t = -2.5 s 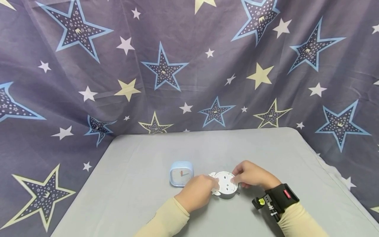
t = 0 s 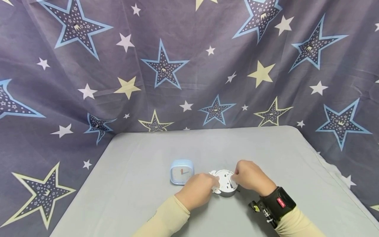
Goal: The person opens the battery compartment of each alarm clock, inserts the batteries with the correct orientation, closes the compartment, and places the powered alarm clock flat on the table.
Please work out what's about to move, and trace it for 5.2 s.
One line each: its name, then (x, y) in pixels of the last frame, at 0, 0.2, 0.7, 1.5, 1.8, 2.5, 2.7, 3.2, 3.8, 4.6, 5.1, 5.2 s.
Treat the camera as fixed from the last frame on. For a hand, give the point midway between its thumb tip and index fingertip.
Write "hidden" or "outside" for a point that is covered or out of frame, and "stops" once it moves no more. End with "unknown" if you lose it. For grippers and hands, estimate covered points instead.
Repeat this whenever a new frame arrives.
left hand: (210, 185) (210, 185) (210, 185) (210, 186) (210, 186) (209, 185) (210, 185) (210, 185) (210, 186) (212, 181) (216, 177) (219, 176)
right hand: (231, 178) (232, 178) (230, 177) (229, 177) (228, 178) (227, 177) (227, 177) (227, 177) (227, 178) (232, 171) stops

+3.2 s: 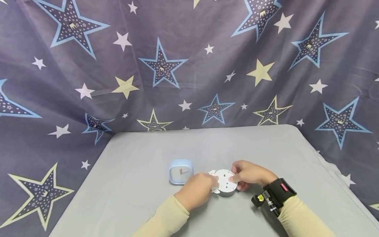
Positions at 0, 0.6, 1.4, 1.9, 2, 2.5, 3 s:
black twin-bell alarm clock with white back: (224, 182) (224, 183) (224, 179) (225, 179) (225, 179) (223, 176) (222, 175)
left hand: (209, 185) (209, 186) (211, 181) (215, 177) (217, 176) (221, 167) (221, 163)
right hand: (226, 177) (226, 177) (231, 171) stops

